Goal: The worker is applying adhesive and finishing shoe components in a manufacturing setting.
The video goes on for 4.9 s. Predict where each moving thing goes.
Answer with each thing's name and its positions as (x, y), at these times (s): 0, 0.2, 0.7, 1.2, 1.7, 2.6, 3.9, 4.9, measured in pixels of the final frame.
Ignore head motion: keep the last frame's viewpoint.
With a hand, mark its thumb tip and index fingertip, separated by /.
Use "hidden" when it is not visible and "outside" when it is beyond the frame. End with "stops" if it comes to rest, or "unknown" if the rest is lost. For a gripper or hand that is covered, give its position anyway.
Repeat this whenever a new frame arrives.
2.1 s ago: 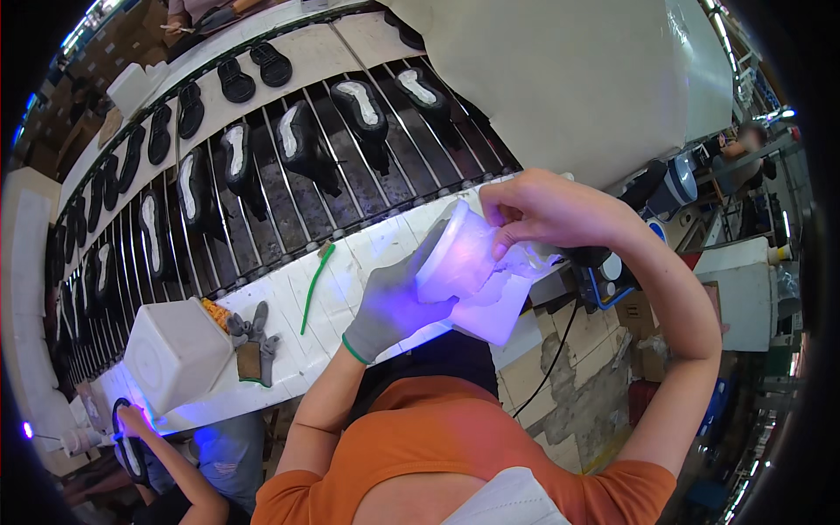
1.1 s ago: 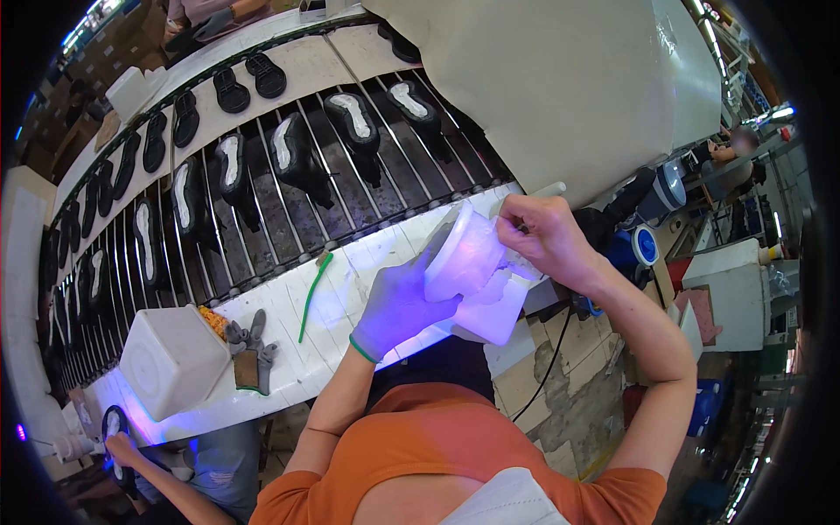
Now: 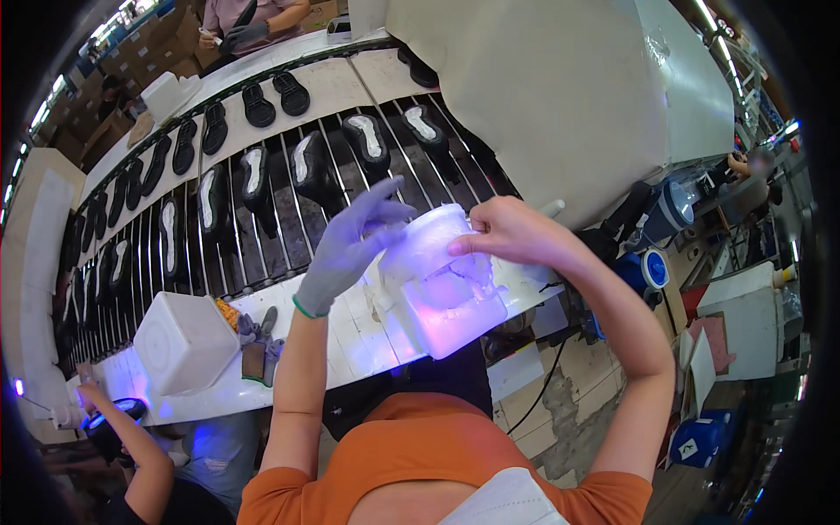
translucent white plastic container: (442, 282) (450, 287) (451, 283) (455, 279) (455, 278) (462, 278) (474, 279) (453, 286)
strip of translucent film: hidden hidden hidden hidden (524, 239) hidden hidden (506, 220)
left hand: (401, 233)/(400, 188) (448, 199)/(439, 190) (445, 214)/(440, 214) (434, 202)/(437, 213) (423, 202)/(440, 214) (439, 198)/(448, 207) (448, 195)/(457, 205) (433, 196)/(444, 214)
right hand: (458, 245)/(497, 241) (454, 248)/(491, 251) (476, 240)/(498, 262) (493, 227)/(498, 250) (574, 161)/(576, 181) (493, 254)/(498, 249) (481, 235)/(493, 238) (482, 219)/(473, 215)

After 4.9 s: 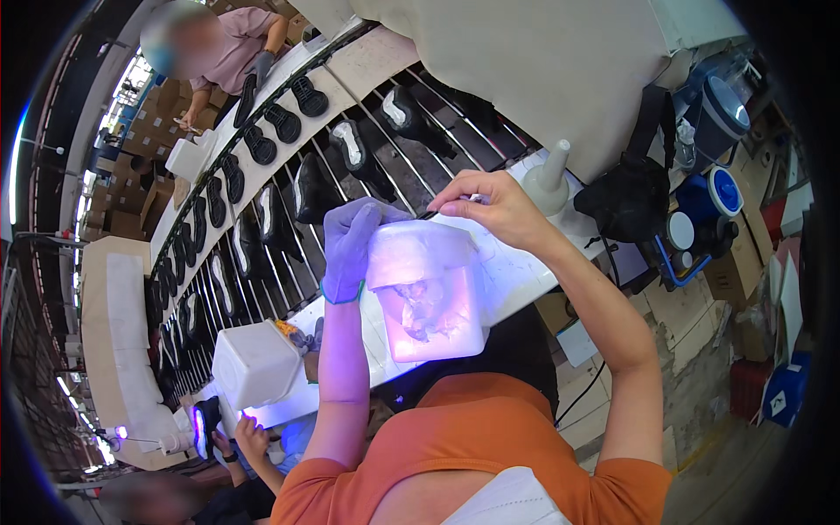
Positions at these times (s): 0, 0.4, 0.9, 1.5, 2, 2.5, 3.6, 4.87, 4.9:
translucent white plastic container: (425, 290) (430, 290) (430, 288) (423, 290) (421, 266) (420, 279) (419, 290) stops
strip of translucent film: (478, 198) (461, 213) (492, 228) hidden hidden hidden hidden hidden hidden
left hand: (376, 207)/(402, 215) (375, 207)/(402, 217) (375, 205)/(402, 218) (407, 194)/(420, 203) (432, 153)/(438, 169) (434, 180)/(437, 191) (420, 178)/(446, 206) (364, 173)/(434, 213) (364, 174)/(434, 212)
right hand: (446, 208)/(436, 205) (442, 223)/(443, 217) (465, 240)/(465, 232) (442, 250)/(439, 241) (443, 209)/(441, 202) (470, 232)/(453, 232) (468, 258)/(452, 256) (475, 263)/(463, 255) (475, 264)/(464, 257)

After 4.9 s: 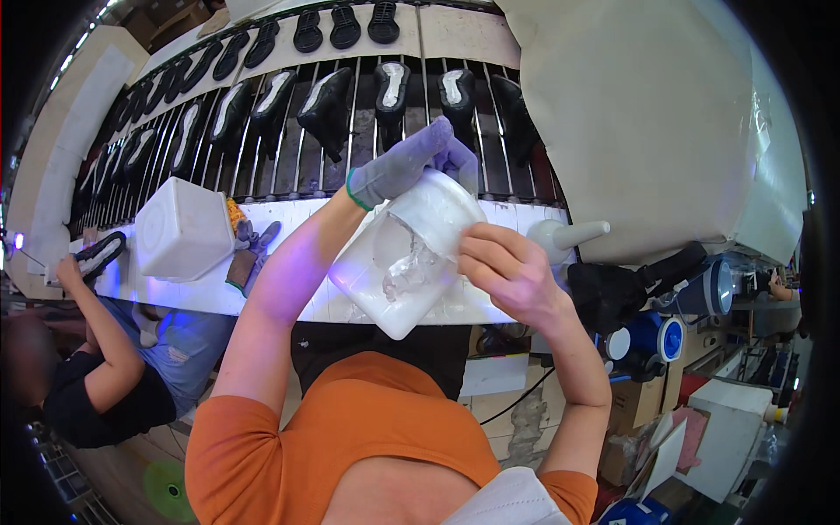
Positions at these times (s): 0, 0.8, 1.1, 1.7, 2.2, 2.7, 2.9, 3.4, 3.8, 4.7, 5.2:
translucent white plastic container: (408, 256) (410, 255) (411, 253) (413, 252) (416, 253) (421, 253) (422, 254) (424, 256) (425, 234) (376, 233) (396, 232)
strip of translucent film: hidden (467, 268) (479, 273) (446, 299) hidden hidden hidden (461, 317) (415, 340) hidden hidden
left hand: (443, 124)/(461, 198) (458, 134)/(465, 193) (466, 144)/(466, 197) (469, 156)/(465, 199) (466, 140)/(464, 193) (457, 139)/(457, 190) (452, 137)/(455, 187) (446, 141)/(450, 180) (394, 100)/(422, 150) (238, 148)/(305, 167) (280, 128)/(345, 159)
right hand: (471, 267)/(472, 256) (478, 242)/(504, 249) (480, 245)/(493, 267) (436, 310)/(443, 329) (469, 256)/(476, 245) (466, 281)/(474, 278) (473, 271)/(482, 272) (476, 310)/(477, 309) (425, 328)/(427, 328) (436, 243)/(437, 224) (407, 243)/(403, 207)

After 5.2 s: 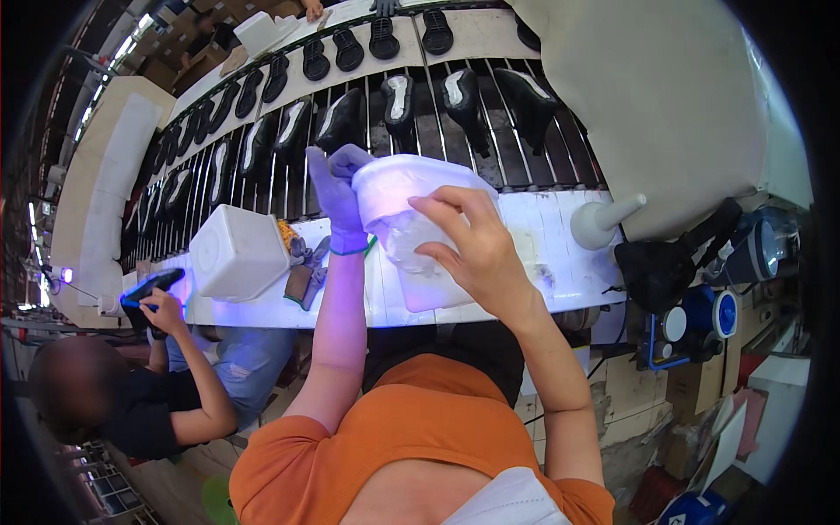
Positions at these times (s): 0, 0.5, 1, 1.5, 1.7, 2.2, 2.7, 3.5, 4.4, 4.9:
translucent white plastic container: (427, 232) (476, 221) (479, 219) (477, 223) (474, 221) (475, 221) (460, 228) (462, 226) (458, 226) (445, 220)
left hand: (301, 151)/(367, 170) (423, 100)/(463, 144) (443, 100)/(468, 144) (447, 103)/(469, 143) (451, 101)/(469, 142) (455, 100)/(468, 140) (471, 133)/(459, 155) (448, 139)/(437, 167) (446, 131)/(435, 157) (435, 119)/(427, 142)
right hand: (433, 241)/(421, 206) (516, 211)/(517, 196) (493, 222)/(491, 206) (514, 233)/(518, 199) (516, 234)/(511, 193) (477, 265)/(471, 239) (485, 225)/(499, 196) (461, 212)/(466, 217) (440, 224)/(443, 201) (454, 208)/(434, 182)

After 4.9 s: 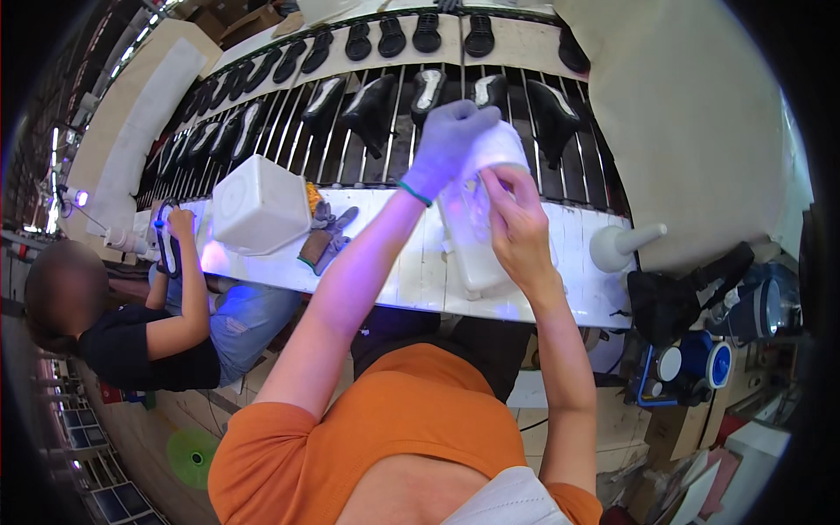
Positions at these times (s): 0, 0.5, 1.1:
left hand: (496, 113)/(484, 132) (482, 89)/(486, 92) (474, 83)/(482, 83)
right hand: (498, 199)/(486, 169) (491, 165)/(474, 137) (482, 162)/(467, 145)

